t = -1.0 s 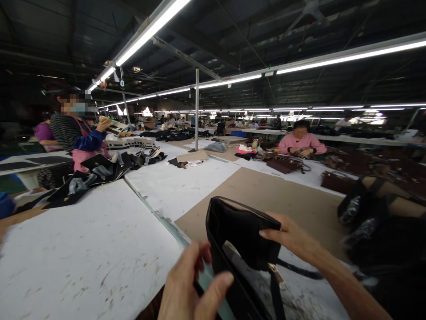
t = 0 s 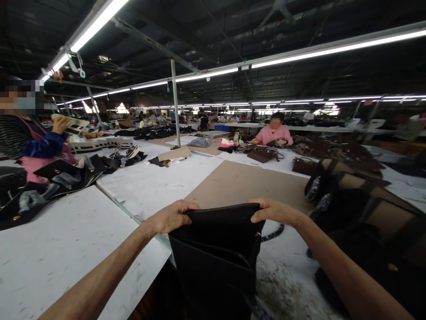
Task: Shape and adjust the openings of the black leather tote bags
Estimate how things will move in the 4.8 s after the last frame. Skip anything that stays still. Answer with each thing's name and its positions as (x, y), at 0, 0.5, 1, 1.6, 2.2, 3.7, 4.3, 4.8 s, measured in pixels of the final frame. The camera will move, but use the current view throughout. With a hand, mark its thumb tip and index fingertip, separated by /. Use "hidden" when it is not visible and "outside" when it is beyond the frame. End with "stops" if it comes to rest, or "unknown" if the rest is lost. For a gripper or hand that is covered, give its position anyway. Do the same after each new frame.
black leather tote bag: (216, 256) (222, 254) (221, 252) (222, 257) (222, 261) (227, 248) (235, 252) (232, 249)
left hand: (190, 226)/(204, 221) (203, 223)/(210, 221) (206, 222)/(209, 223) (206, 223)/(210, 223) (203, 218)/(206, 214) (228, 208)/(230, 205) (213, 316)/(201, 258) (184, 256)/(187, 236)
right hand: (255, 222)/(243, 215) (252, 211)/(246, 205) (247, 205)/(246, 208) (228, 205)/(232, 212) (208, 211)/(212, 216) (252, 233)/(249, 214) (221, 211)/(217, 208) (236, 201)/(237, 205)

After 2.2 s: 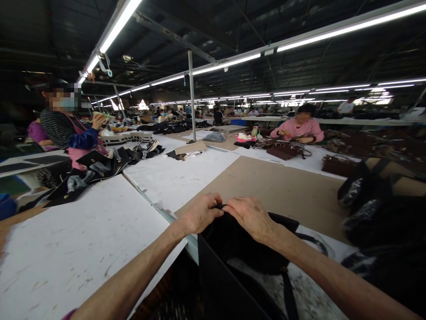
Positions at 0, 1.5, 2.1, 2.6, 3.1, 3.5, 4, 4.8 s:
black leather tote bag: (240, 260) (245, 247) (254, 253) (251, 248) (250, 237) (249, 235) (247, 233) (250, 235)
left hand: (220, 213)/(222, 210) (247, 205)/(249, 203) (231, 314)/(219, 253) (201, 248)/(203, 229) (210, 221)/(213, 218) (209, 214)/(213, 205) (211, 205)/(215, 206) (229, 200)/(235, 193)
right hand: (225, 207)/(229, 212) (274, 234)/(271, 214) (239, 208)/(234, 204) (256, 199)/(257, 203) (273, 205)/(277, 210) (270, 204)/(274, 208) (272, 205)/(278, 208) (275, 205)/(286, 209)

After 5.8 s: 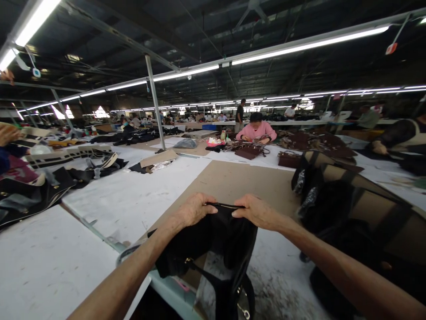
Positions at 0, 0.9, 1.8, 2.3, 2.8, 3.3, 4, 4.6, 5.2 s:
black leather tote bag: (213, 249) (216, 254) (213, 254) (213, 253) (213, 252) (211, 251) (215, 251) (223, 249) (220, 248)
left hand: (215, 210)/(216, 213) (214, 208)/(214, 214) (212, 207)/(216, 208) (211, 207)/(215, 207) (211, 207)/(215, 209) (212, 207)/(214, 210) (220, 201)/(218, 206) (231, 205)/(230, 208) (228, 204)/(229, 209)
right hand: (236, 215)/(245, 218) (234, 205)/(231, 203) (226, 201)/(228, 207) (224, 201)/(227, 208) (227, 201)/(227, 205) (234, 203)/(227, 195) (235, 195)/(242, 205) (247, 209)/(251, 214) (237, 204)/(243, 213)

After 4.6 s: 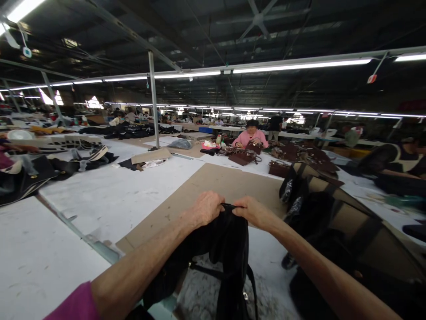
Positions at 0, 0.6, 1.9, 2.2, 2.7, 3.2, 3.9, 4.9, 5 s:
black leather tote bag: (210, 253) (207, 252) (224, 300) (221, 221) (208, 237) (196, 242) (194, 249) stops
left hand: (221, 209)/(220, 212) (219, 208)/(219, 213) (151, 275)/(162, 275) (105, 238)/(116, 225) (163, 241)/(168, 225) (144, 222)/(156, 220) (157, 218)/(169, 211) (184, 210)/(183, 214) (183, 212)/(182, 216)
right hand: (237, 214)/(240, 219) (227, 209)/(232, 217) (196, 241)/(191, 243) (247, 189)/(246, 186) (243, 225)/(245, 216) (218, 274)/(221, 278) (257, 257)/(240, 247) (232, 225)/(232, 215) (233, 221)/(233, 219)

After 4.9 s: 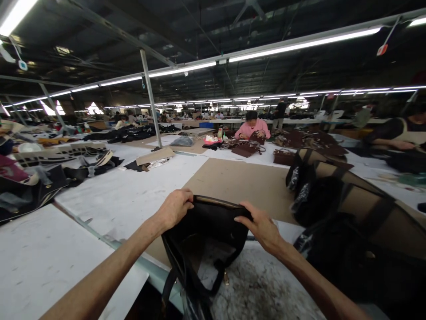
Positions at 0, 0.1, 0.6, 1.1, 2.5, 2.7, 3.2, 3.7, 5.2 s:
black leather tote bag: (203, 240) (201, 240) (202, 236) (204, 235) (203, 236) (203, 236) (207, 231) (207, 235) (212, 242)
left hand: (191, 205)/(190, 209) (190, 206)/(189, 211) (191, 206)/(191, 208) (192, 205)/(192, 206) (188, 199)/(194, 196) (190, 198)/(197, 193) (193, 197)/(197, 199) (192, 199)/(195, 200) (182, 209)/(190, 203)
right hand: (238, 216)/(238, 207) (239, 212)/(239, 210) (235, 205)/(232, 202) (232, 202)/(233, 203) (202, 197)/(207, 200) (197, 197)/(200, 201) (237, 197)/(237, 200) (241, 201)/(238, 206) (200, 199)/(205, 202)

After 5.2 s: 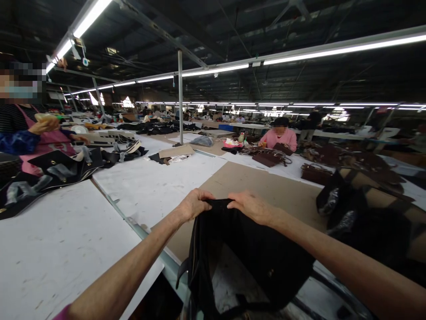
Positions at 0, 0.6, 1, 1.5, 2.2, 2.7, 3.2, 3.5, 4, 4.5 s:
black leather tote bag: (240, 253) (248, 255) (259, 272) (260, 275) (242, 266) (236, 259) (238, 263) (251, 267) (255, 265) (258, 265)
left hand: (211, 210)/(218, 206) (215, 220)/(211, 193) (215, 315)/(194, 251) (186, 241)/(199, 229) (197, 233)/(206, 221) (203, 230)/(207, 220) (209, 234)/(208, 218) (208, 227)/(208, 217) (212, 224)/(214, 218) (213, 218)/(215, 221)
right hand: (229, 204)/(232, 207) (237, 207)/(233, 205) (243, 212)/(243, 213) (282, 229)/(278, 229) (235, 213)/(222, 204) (229, 216)/(228, 214) (238, 223)/(242, 224) (240, 215)/(240, 220) (240, 207)/(243, 214) (239, 203)/(232, 199)

